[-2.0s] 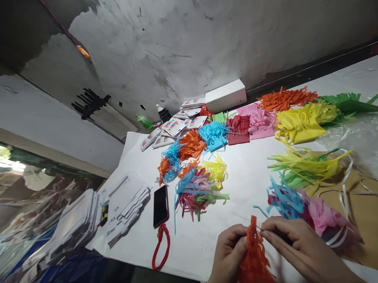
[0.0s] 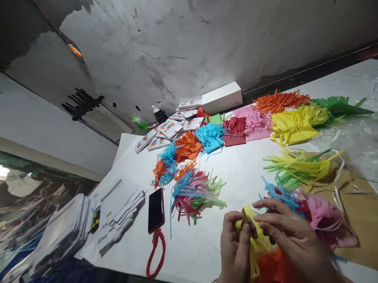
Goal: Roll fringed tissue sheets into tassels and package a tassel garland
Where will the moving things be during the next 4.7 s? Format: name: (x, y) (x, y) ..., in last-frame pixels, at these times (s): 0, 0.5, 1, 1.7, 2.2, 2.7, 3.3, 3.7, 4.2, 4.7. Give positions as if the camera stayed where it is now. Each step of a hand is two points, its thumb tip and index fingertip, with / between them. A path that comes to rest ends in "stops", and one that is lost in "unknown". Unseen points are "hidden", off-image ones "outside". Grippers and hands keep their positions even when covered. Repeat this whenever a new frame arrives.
yellow tissue tassel: (255, 240) (258, 262) (257, 264) (271, 256) (254, 247) (253, 254) (233, 236) (258, 265) (264, 264) (253, 257)
white ribbon with threading needle: (256, 220) (253, 224) (253, 224) (257, 215) (262, 212) (266, 210) (267, 228) (263, 234) (259, 226) (256, 223)
left hand: (248, 224)/(246, 220) (245, 223)/(246, 226) (243, 225)/(243, 228) (267, 251)/(271, 248) (195, 213)/(203, 212) (231, 233)/(233, 225) (264, 251)/(270, 245) (254, 233)/(261, 243) (255, 231)/(262, 242) (236, 216)/(238, 224)
right hand: (259, 223)/(253, 222) (255, 229)/(251, 242) (254, 231)/(252, 247) (256, 221)/(260, 229) unknown

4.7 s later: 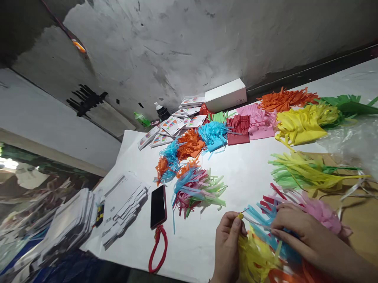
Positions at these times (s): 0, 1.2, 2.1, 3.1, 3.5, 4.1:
yellow tissue tassel: (256, 258) (258, 266) (260, 263) (205, 247) (210, 249) (234, 276)
green tissue tassel: (213, 193) (213, 193) (213, 193) (213, 193) (218, 210) (242, 243)
white ribbon with threading needle: (260, 224) (253, 227) (255, 230) (258, 232) (255, 233) (248, 235)
left hand: (240, 216)/(242, 224) (250, 227)/(250, 211) (250, 234)/(249, 232) (186, 218)/(189, 216) (199, 234)/(204, 233) (226, 232)/(231, 234)
right hand: (271, 229)/(270, 235) (255, 235)/(254, 245) (253, 232)/(252, 244) (267, 239)/(259, 232) unknown

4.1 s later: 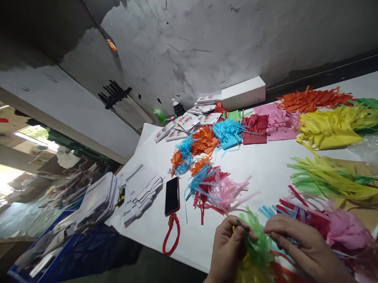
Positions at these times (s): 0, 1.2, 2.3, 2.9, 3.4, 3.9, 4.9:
yellow tissue tassel: (249, 270) (249, 231) (276, 270) (277, 266) (243, 238) (284, 272) (284, 272)
green tissue tassel: (259, 240) (261, 222) (266, 231) stops
pink tissue tassel: (228, 192) (228, 192) (228, 192) (228, 192) (228, 192) (227, 192) (261, 247)
white ribbon with threading needle: (266, 233) (271, 238) (269, 240) (268, 236) (271, 223) (292, 209) (268, 229)
left hand: (242, 226)/(246, 230) (275, 249)/(281, 257) (248, 224)/(242, 202) (259, 233)/(262, 232) (271, 248)/(278, 251) (223, 211)/(231, 212) (259, 230)/(260, 231)
right hand: (270, 239)/(261, 241) (269, 236)/(268, 248) (271, 249)/(265, 258) (272, 238)/(265, 242) (272, 233)/(271, 240) (293, 216)/(291, 220) (276, 239)/(264, 236)

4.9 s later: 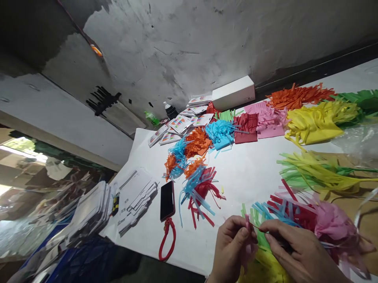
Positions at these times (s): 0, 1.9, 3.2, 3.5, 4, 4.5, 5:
pink tissue tassel: (249, 245) (219, 246) stops
dark red tissue tassel: (204, 191) (219, 193) (257, 250) (256, 243) (243, 224) (246, 231) (246, 231)
blue tissue tassel: (193, 186) (193, 186) (193, 186) (193, 186) (193, 186) (204, 190) (197, 194)
white ribbon with threading needle: (256, 226) hidden (248, 218) (254, 225) (265, 210) (261, 216) (257, 221)
left hand: (248, 228)/(249, 229) (218, 199)/(219, 206) (242, 229)/(245, 228) (245, 230)/(250, 228) (273, 260)/(281, 249) (204, 203)/(211, 204) (210, 204)/(211, 206)

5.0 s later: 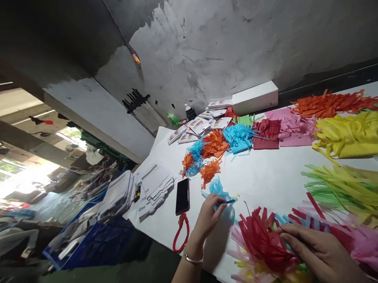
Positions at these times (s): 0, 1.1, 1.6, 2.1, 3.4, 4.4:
blue tissue tassel: (218, 192) (261, 218) (269, 227) stops
orange tissue tassel: (210, 171) (210, 171) (209, 170) (248, 219) (263, 225) (257, 221)
white ribbon with threading needle: (279, 230) (286, 216) (283, 222) (279, 227) (277, 232) (288, 222)
left hand: (227, 205)/(228, 207) (283, 264)/(286, 259) (208, 176)/(207, 171) (237, 205)/(242, 211) (259, 227)/(261, 228) (273, 244)/(278, 245)
right hand: (282, 238)/(272, 232) (291, 220)/(289, 232) unknown

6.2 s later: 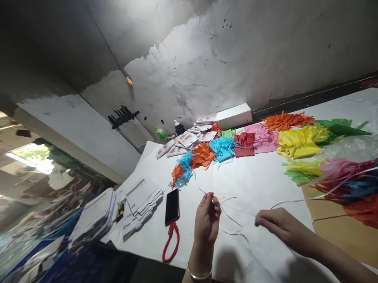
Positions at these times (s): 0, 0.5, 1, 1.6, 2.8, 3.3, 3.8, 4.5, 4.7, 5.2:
multicolored tassel garland: (343, 185) (343, 185) (343, 185) (343, 185) (265, 205) (246, 213) (237, 212) (266, 226) (263, 225) (283, 234)
white ribbon with threading needle: (230, 211) (240, 190) (273, 207) (310, 243) outside (363, 200) (374, 206) (209, 222) (209, 222) (251, 205)
left hand: (212, 192)/(210, 195) (189, 185)/(190, 184) (232, 181)/(231, 180) (303, 253)/(312, 252) unknown

